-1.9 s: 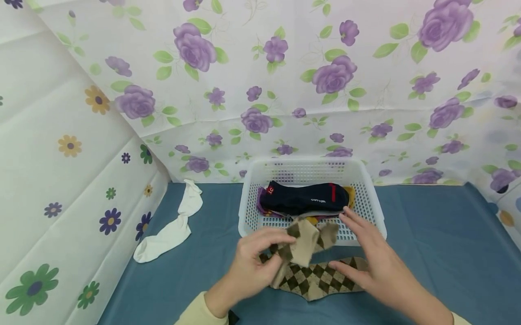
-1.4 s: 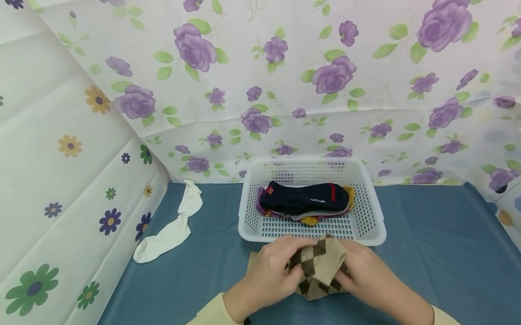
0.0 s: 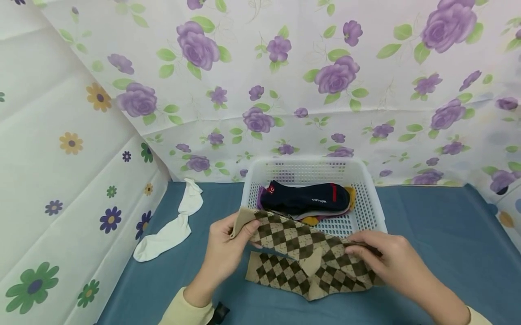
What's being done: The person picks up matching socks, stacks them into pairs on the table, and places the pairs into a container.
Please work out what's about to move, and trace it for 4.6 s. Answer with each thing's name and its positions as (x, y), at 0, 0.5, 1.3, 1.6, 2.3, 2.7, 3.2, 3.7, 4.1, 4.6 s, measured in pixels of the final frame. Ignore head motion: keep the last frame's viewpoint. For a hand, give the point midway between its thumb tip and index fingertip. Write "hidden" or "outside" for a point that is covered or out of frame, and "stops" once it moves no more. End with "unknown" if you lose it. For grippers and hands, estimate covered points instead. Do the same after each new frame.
brown argyle sock: (301, 242) (304, 242) (297, 234) (299, 241) (302, 247) (303, 255) (310, 280) stops
left hand: (257, 225) (247, 220) (232, 214) (228, 222) (238, 233) (243, 243) (250, 261) (253, 261) stops
right hand: (341, 248) (349, 254) (360, 240) (368, 246) (363, 249) (362, 257) (357, 278) (354, 275) (354, 277) (358, 277)

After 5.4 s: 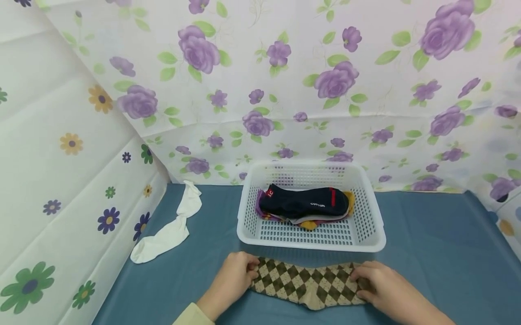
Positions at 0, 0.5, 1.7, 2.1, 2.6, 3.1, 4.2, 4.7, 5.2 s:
brown argyle sock: (307, 283) (308, 283) (309, 283) (314, 275) (311, 245) (310, 220) (307, 204) stops
brown argyle sock: hidden hidden hidden (314, 263) (311, 233) (312, 209) hidden hidden hidden
left hand: (256, 266) (251, 263) (258, 262) (255, 258) (242, 225) (240, 203) (258, 192) (260, 190) (262, 187)
right hand: (347, 287) (351, 282) (357, 276) (369, 270) (366, 240) (370, 214) (355, 192) (348, 198) (341, 188)

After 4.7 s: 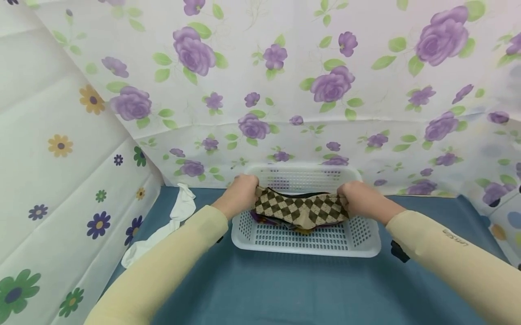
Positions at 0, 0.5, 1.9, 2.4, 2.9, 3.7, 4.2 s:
white ankle sock: (149, 244) (149, 244) (149, 244) (149, 244) (149, 244) (151, 245) (164, 252)
left hand: (255, 193) (257, 191) (258, 190) (229, 216) (219, 245) (173, 238) (178, 256)
right hand: (343, 202) (336, 191) (339, 203) (380, 229) (381, 256) (357, 274) (353, 277)

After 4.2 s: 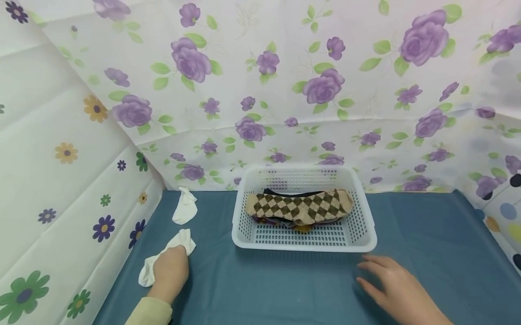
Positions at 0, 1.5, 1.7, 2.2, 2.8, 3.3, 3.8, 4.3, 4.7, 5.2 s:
white ankle sock: (167, 253) (299, 262) (301, 256) (307, 238) (307, 236) (301, 231) (312, 228) (310, 228) (304, 240) (300, 278)
left hand: (181, 257) (299, 249) (304, 242) (296, 227) (286, 229) (275, 225) (279, 232) (274, 226) (270, 236) (269, 270)
right hand: (350, 272) (302, 255) (301, 242) (310, 241) (315, 237) (327, 223) (339, 217) (334, 227) (332, 240) (325, 279)

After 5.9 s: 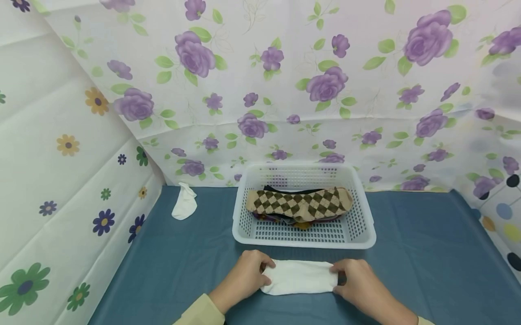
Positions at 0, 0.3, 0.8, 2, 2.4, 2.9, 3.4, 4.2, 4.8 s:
white ankle sock: (185, 203) (185, 203) (185, 203) (185, 203) (185, 203) (183, 194) (189, 203) (203, 229) (232, 212)
left hand: (271, 272) (270, 275) (266, 275) (209, 202) (201, 190) (197, 196) (195, 204) (205, 224) (232, 211)
right hand: (325, 279) (322, 282) (325, 283) (329, 274) (326, 273) (325, 272) (328, 273) (328, 271) (327, 263)

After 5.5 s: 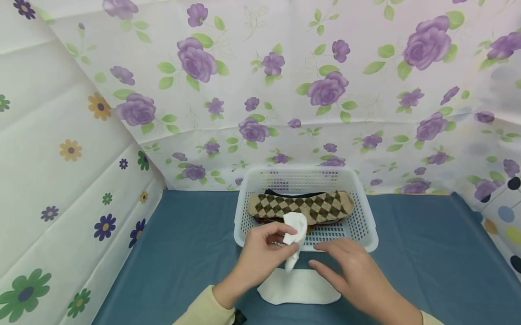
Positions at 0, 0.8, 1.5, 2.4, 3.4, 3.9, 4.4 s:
white ankle sock: (295, 235) (310, 235) (311, 235) (303, 239) (298, 238) (299, 257) (299, 283)
left hand: (292, 236) (293, 229) (279, 223) (267, 219) (262, 225) (267, 253) (269, 277)
right hand: (307, 255) (320, 246) (328, 237) (329, 241) (326, 247) (328, 257) (322, 283)

